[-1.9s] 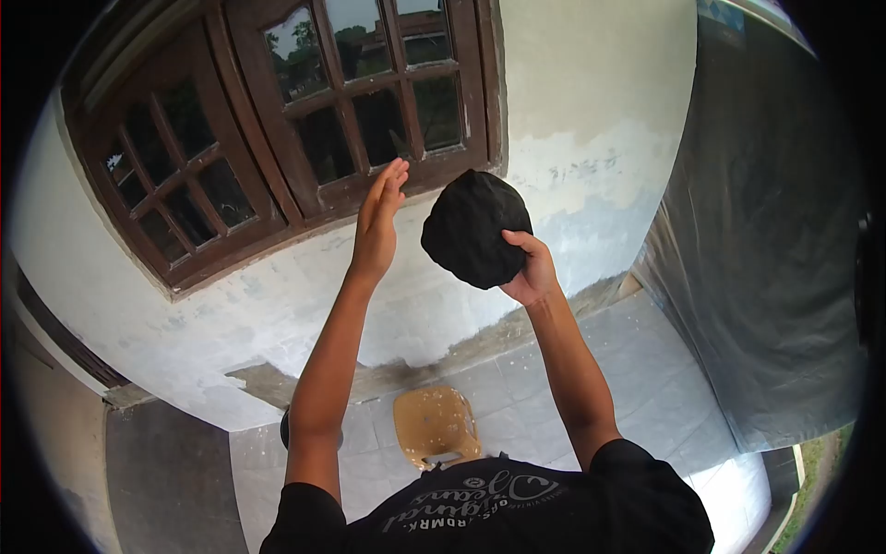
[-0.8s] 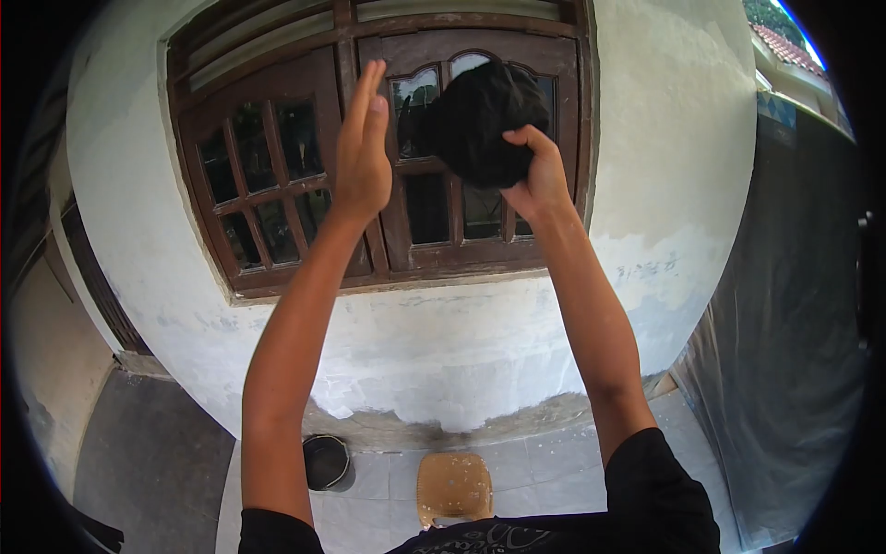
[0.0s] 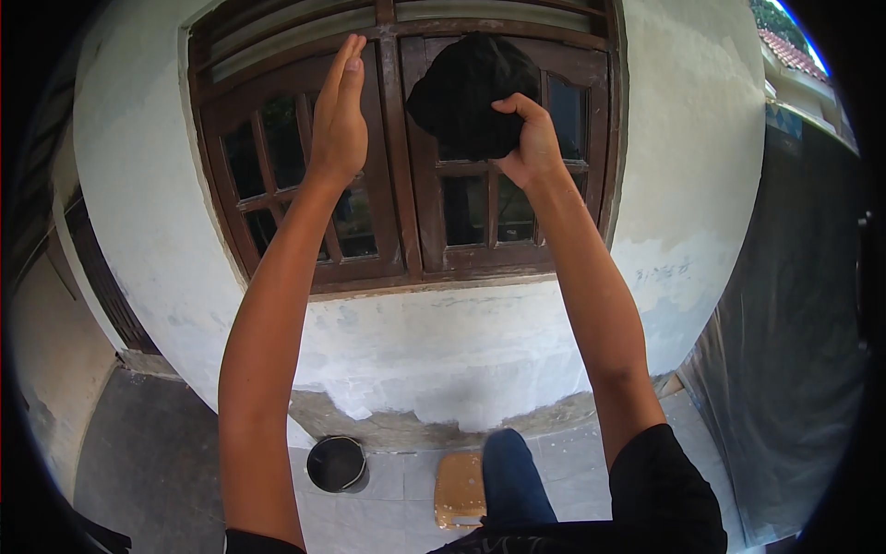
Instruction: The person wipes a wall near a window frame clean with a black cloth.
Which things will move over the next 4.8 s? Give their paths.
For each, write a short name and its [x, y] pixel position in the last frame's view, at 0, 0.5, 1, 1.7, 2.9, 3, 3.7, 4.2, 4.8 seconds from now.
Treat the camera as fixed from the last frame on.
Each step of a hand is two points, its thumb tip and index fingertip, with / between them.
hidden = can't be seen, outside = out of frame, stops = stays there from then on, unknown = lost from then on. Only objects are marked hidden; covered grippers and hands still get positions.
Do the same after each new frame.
black cloth: [472, 97] [475, 100] [472, 96] outside outside outside outside outside outside
right hand: [497, 100]/[478, 90] [499, 107]/[480, 97] [492, 101]/[479, 95] outside outside outside outside outside outside

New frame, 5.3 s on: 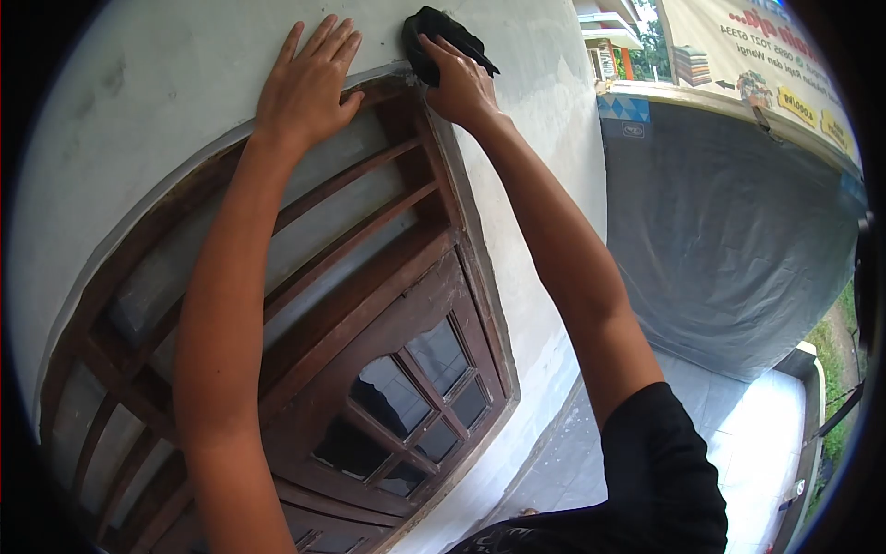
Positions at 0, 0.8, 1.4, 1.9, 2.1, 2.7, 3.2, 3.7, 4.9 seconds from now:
black cloth: [444, 43] [455, 45] [487, 63] [465, 96] [467, 99] [468, 95] [464, 35] [482, 93] [470, 66]
left hand: [348, 86]/[354, 29] [348, 87]/[356, 33] [341, 81]/[364, 22] [347, 80]/[366, 24] [351, 77]/[366, 24] [351, 76]/[367, 24] [356, 70]/[381, 24] stops
right hand: [437, 89]/[424, 35] [438, 76]/[435, 30] [478, 79]/[479, 47] [458, 126]/[451, 84] [468, 122]/[462, 86] [459, 126]/[455, 84] [451, 67]/[447, 24] [478, 105]/[474, 75] [461, 97]/[458, 61]

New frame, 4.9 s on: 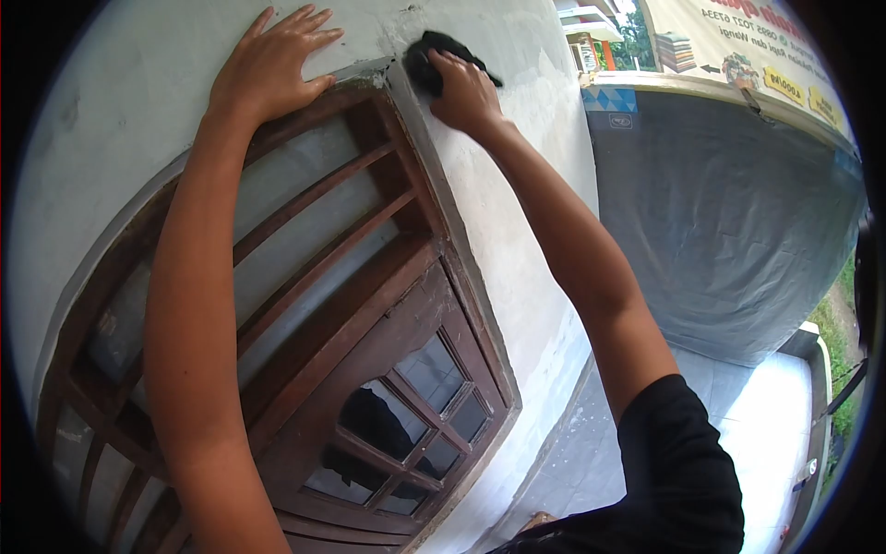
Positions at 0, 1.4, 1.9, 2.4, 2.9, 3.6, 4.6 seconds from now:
black cloth: [443, 62] [427, 39] [450, 49] [445, 98] [435, 36] [428, 31] [439, 74]
right hand: [435, 96]/[429, 57] [415, 81]/[409, 28] [443, 74]/[442, 40] [442, 131]/[436, 87] [416, 70]/[422, 33] [416, 63]/[416, 31] [436, 107]/[425, 63]

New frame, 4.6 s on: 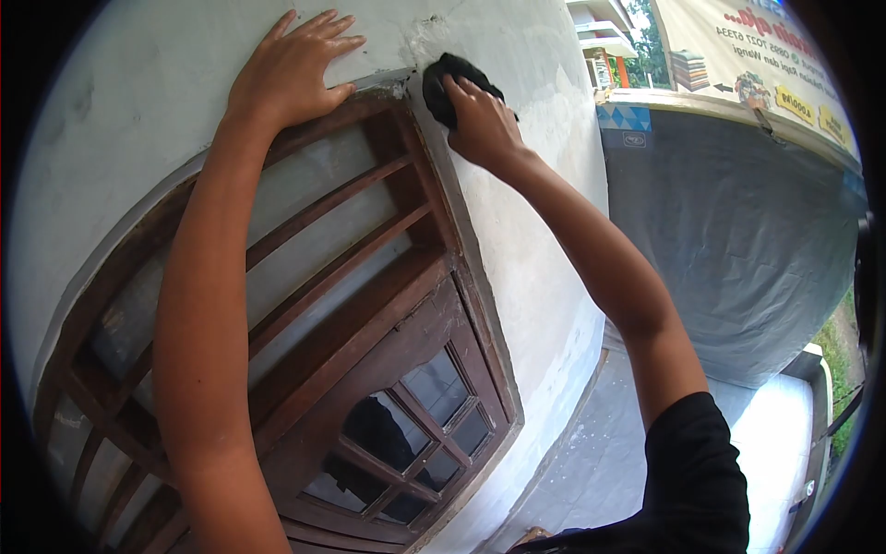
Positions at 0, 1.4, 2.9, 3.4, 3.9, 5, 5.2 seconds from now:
black cloth: [460, 87] [454, 73] [445, 30] outside [460, 57] [436, 0] [455, 33]
left hand: [339, 82]/[359, 34] [339, 81]/[358, 34] [357, 53]/[349, 20] [352, 45]/[354, 15] stops
right hand: [455, 121]/[445, 76] [446, 105]/[443, 69] [396, 40]/[426, 20] outside [434, 58]/[450, 58] outside [415, 27]/[438, 30]

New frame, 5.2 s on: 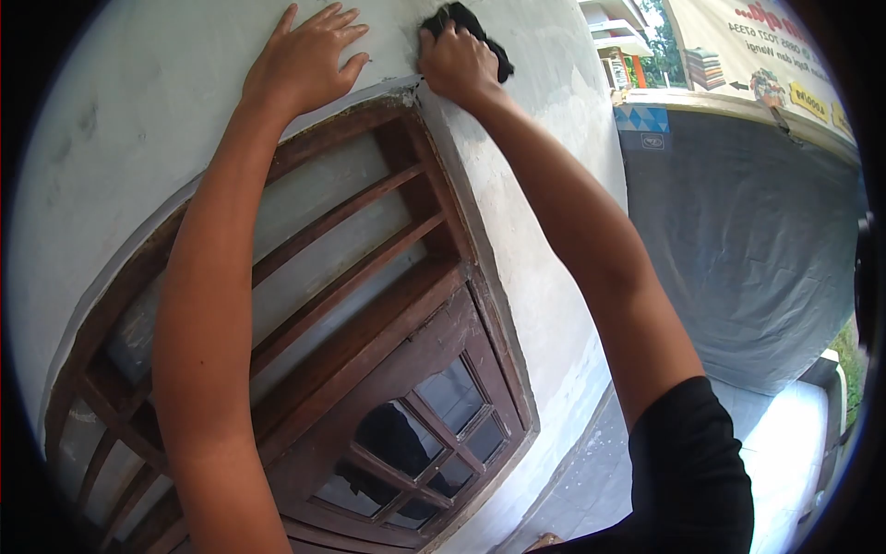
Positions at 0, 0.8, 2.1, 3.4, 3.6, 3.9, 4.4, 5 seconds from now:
black cloth: [464, 37] [486, 75] [493, 70] [494, 85] [483, 99] [503, 74] [484, 97] [515, 73]
right hand: [421, 32]/[447, 34] [445, 66]/[472, 64] [459, 59]/[476, 64] [467, 72]/[482, 81] [452, 97]/[468, 98] [481, 55]/[491, 69] [454, 84]/[467, 97] [499, 51]/[508, 60]

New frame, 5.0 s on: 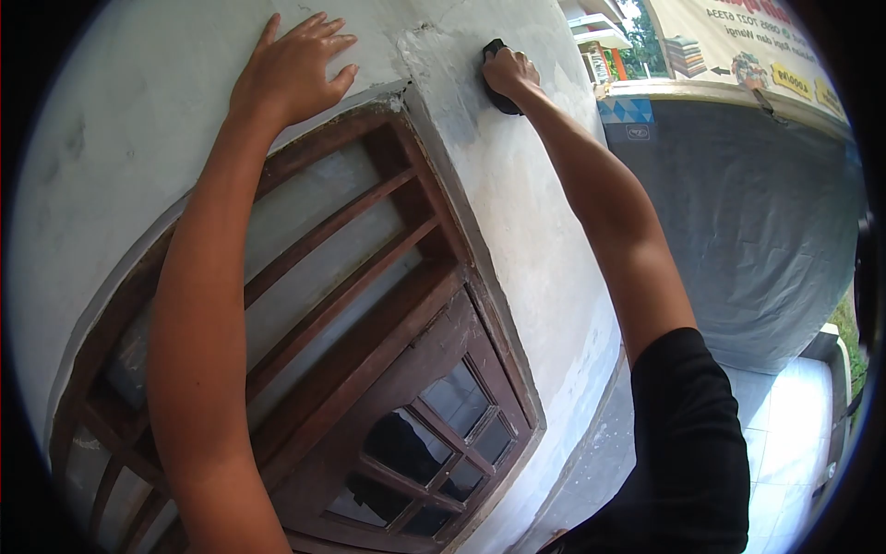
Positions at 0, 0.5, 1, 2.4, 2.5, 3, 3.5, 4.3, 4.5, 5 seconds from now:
black cloth: [500, 73] [455, 49] [488, 53] [400, 22] [418, 16] [501, 54] [394, 14] [449, 33] [432, 31] [494, 60]
right hand: [483, 52]/[492, 61] [430, 51]/[445, 50] [467, 35]/[482, 42] [379, 45]/[382, 27] [400, 26]/[403, 15] [483, 34]/[494, 36] [381, 29]/[376, 9] [431, 45]/[435, 36] [414, 46]/[416, 27] [478, 48]/[484, 47]

